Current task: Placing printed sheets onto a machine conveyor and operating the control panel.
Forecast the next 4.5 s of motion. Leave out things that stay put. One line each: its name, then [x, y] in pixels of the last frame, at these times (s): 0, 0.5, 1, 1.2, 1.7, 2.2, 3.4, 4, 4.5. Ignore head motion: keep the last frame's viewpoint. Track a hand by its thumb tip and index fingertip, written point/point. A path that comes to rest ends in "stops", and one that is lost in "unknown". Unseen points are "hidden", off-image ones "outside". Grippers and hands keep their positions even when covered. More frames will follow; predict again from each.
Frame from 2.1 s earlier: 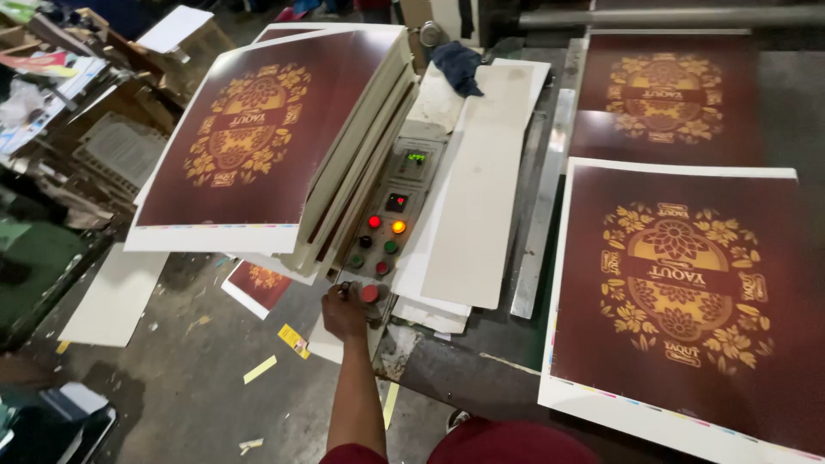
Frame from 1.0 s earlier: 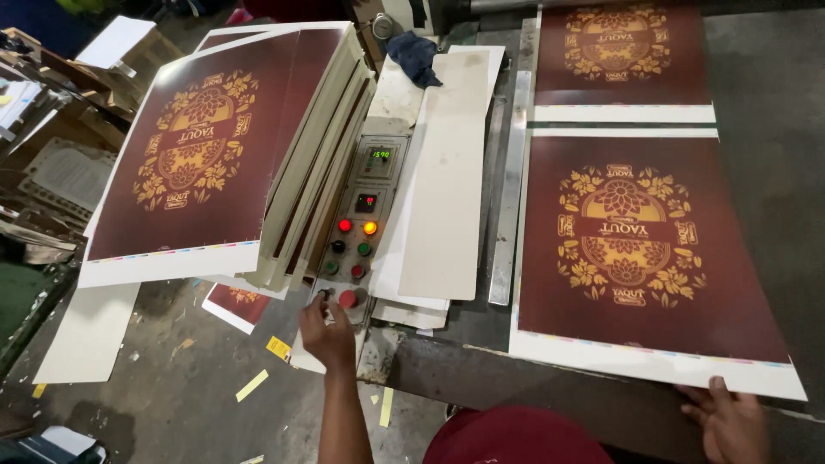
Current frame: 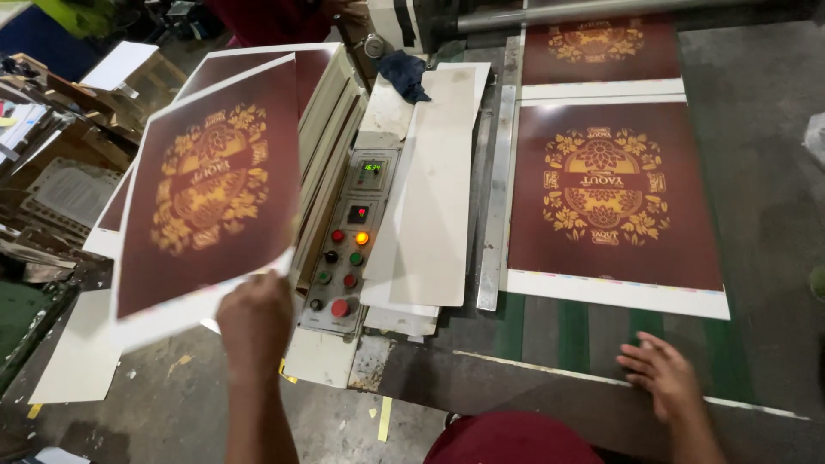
maroon and gold printed sheet: [210, 180] [394, 216] [507, 239] [553, 233] [603, 249] [617, 258] [599, 212] [567, 83] [567, 83]
maroon and gold printed sheet: [245, 67] [245, 67] [245, 67] [245, 67] [245, 67] [245, 67] [245, 67] [236, 122] [352, 194]
left hand: [284, 279]/[277, 288] [557, 318]/[538, 320] [405, 287]/[395, 281] [324, 290]/[316, 286] [326, 290]/[313, 293] [326, 293]/[314, 296] [249, 250]/[203, 243] [201, 236]/[193, 252] [490, 303]/[479, 305]
right hand: [647, 342]/[644, 335] [522, 363]/[519, 341] [621, 355]/[623, 353] [655, 359]/[652, 351] [724, 410]/[720, 403] [739, 435]/[739, 428] [685, 348]/[683, 345] [655, 360]/[649, 350] [503, 352]/[495, 329]

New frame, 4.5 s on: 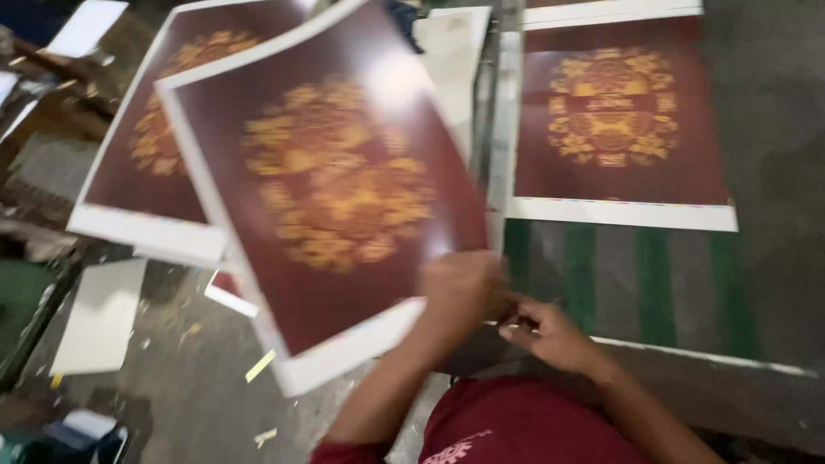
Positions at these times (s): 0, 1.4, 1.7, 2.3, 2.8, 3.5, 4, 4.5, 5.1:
maroon and gold printed sheet: [338, 174] [623, 213] [628, 204] [593, 142] [608, 5] stops
maroon and gold printed sheet: [161, 84] [161, 84] [161, 84] [161, 84] [161, 84] [288, 110] [465, 133] [608, 189] [621, 181]
left hand: [498, 278]/[486, 281] [326, 258]/[318, 260] [330, 258]/[319, 258] [246, 210]/[205, 197] [242, 217]/[209, 207] [369, 211]/[369, 220] [566, 263]/[541, 253] [246, 218]/[217, 208] [231, 234]/[210, 237]
right hand: [513, 324]/[505, 302] [782, 368]/[777, 359] [753, 387]/[759, 374] [709, 288]/[712, 282] [676, 306]/[683, 294] [572, 297]/[565, 283] [560, 293]/[559, 287] [698, 346]/[699, 339] [704, 324]/[707, 316]

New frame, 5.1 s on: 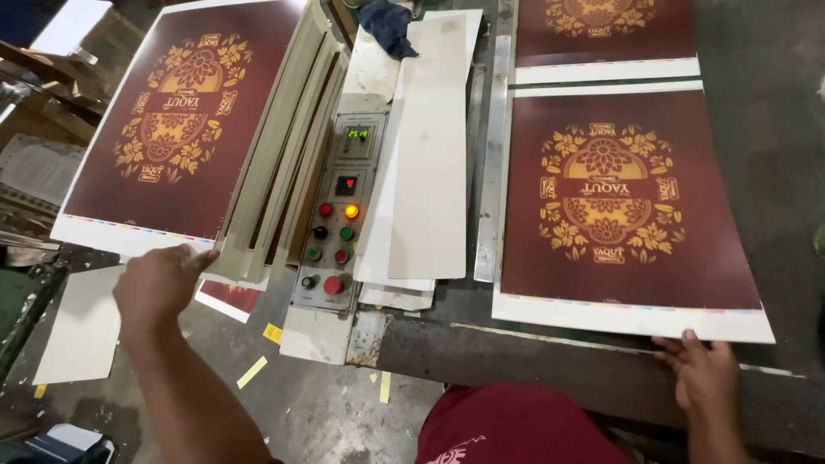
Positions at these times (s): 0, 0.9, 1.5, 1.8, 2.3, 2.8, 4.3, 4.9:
maroon and gold printed sheet: [606, 191] [596, 39] [596, 39] [596, 39] [596, 39] [596, 39] hidden hidden
maroon and gold printed sheet: [182, 104] [326, 196] [495, 202] [569, 205] [615, 223] [599, 182] [620, 25] [620, 25]
maroon and gold printed sheet: hidden [164, 149] [164, 149] [164, 149] [164, 149] [164, 149] [431, 147] [571, 203]
left hand: [211, 251]/[189, 253] [507, 259]/[495, 272] [368, 252]/[366, 251] [307, 264]/[290, 266] [312, 268]/[303, 269] [242, 245]/[242, 243] [551, 271]/[535, 268] [269, 226]/[253, 213]
right hand: [689, 332]/[691, 323] [512, 322]/[506, 302] [626, 317]/[621, 309] [697, 317]/[686, 309] [725, 387]/[728, 375] [684, 326]/[687, 317] [520, 318]/[517, 300] [673, 349]/[675, 336]

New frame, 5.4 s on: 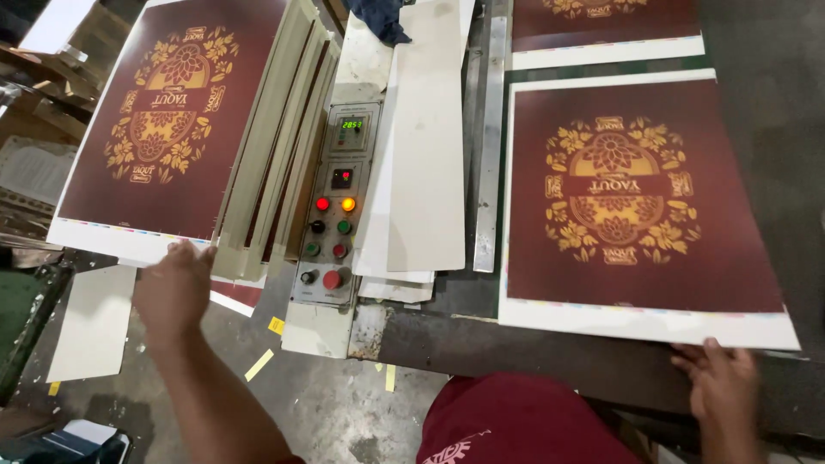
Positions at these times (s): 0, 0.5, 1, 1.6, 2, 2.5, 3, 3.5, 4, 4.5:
maroon and gold printed sheet: [615, 188] [592, 19] [592, 19] [592, 19] [592, 19] [592, 19] hidden hidden hidden hidden
maroon and gold printed sheet: [170, 102] [161, 111] [312, 181] [493, 191] [591, 202] [610, 197] [578, 25] stops
maroon and gold printed sheet: hidden [139, 97] [139, 97] [139, 97] [139, 97] [168, 105] [181, 145] [371, 188] [524, 196] [621, 215]
left hand: [206, 247]/[182, 245] [147, 230]/[146, 258] [484, 251]/[474, 266] [364, 218]/[357, 223] [212, 239]/[165, 235] [170, 240]/[168, 252] [255, 240]/[254, 250] [557, 267]/[536, 276] [281, 219]/[278, 220] [204, 243]/[173, 235]
right hand: [709, 338]/[711, 330] [677, 273]/[680, 267] [521, 309]/[514, 284] [622, 310]/[620, 301] [710, 349]/[712, 340] [702, 340]/[705, 333] [665, 274]/[666, 266] [521, 317]/[520, 303] [646, 324]/[645, 313] [732, 372]/[732, 361]

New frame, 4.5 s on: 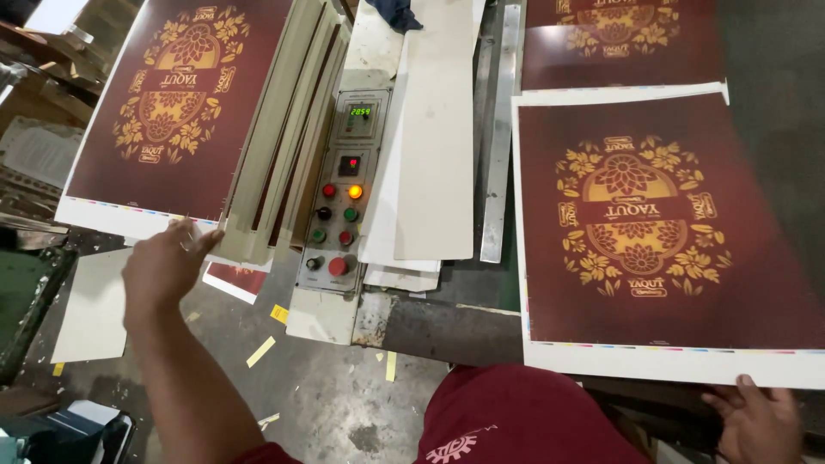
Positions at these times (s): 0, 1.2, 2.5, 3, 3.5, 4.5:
maroon and gold printed sheet: [635, 214] [629, 28] [629, 28] [629, 28] hidden hidden
maroon and gold printed sheet: [179, 82] [387, 185] [652, 219] [628, 188] [598, 46] [598, 46]
maroon and gold printed sheet: hidden [176, 89] [159, 79] [253, 123] [329, 175] [581, 195]
left hand: [216, 232]/[184, 223] [562, 275]/[543, 290] [120, 205]/[122, 228] [350, 225]/[344, 243] [482, 265]/[470, 277] [225, 215]/[182, 212]
right hand: [742, 375]/[743, 365] [548, 320]/[543, 298] [744, 380]/[756, 366] [692, 335]/[700, 324] [616, 317]/[611, 300] [679, 330]/[660, 330]

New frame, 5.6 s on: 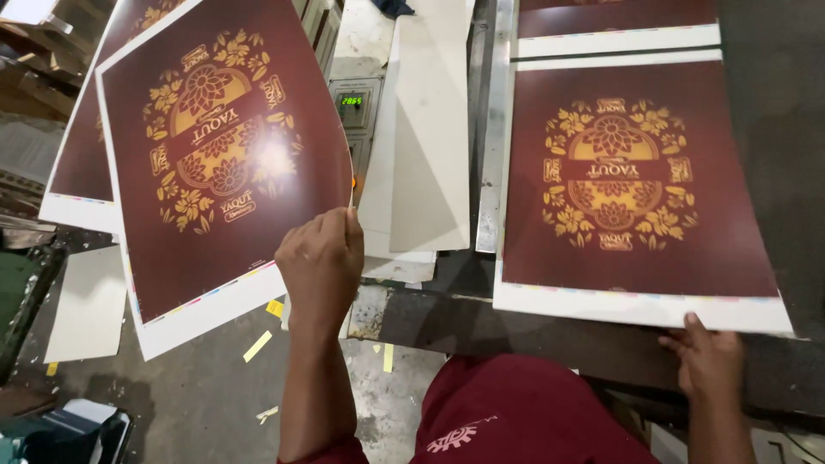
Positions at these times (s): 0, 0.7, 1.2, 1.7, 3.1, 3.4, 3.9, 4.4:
maroon and gold printed sheet: [616, 171] outside outside outside outside outside hidden hidden
maroon and gold printed sheet: [219, 131] [400, 171] [488, 186] [582, 185] [597, 129] stops
maroon and gold printed sheet: [84, 142] [84, 142] [84, 142] [84, 142] [227, 153] [352, 167] [506, 170] [608, 198]
left hand: [352, 210]/[345, 227] [556, 268]/[538, 280] [394, 213]/[394, 216] [210, 234]/[178, 242] [368, 251]/[362, 264] [539, 280]/[522, 286] [331, 208]/[335, 215] [209, 237]/[179, 219]
right hand: [688, 317]/[699, 305] [548, 316]/[543, 293] [618, 301]/[613, 295] [700, 332]/[703, 316] [643, 293]/[648, 282] [535, 308]/[532, 289] [621, 305]/[617, 296] [713, 351]/[717, 332]

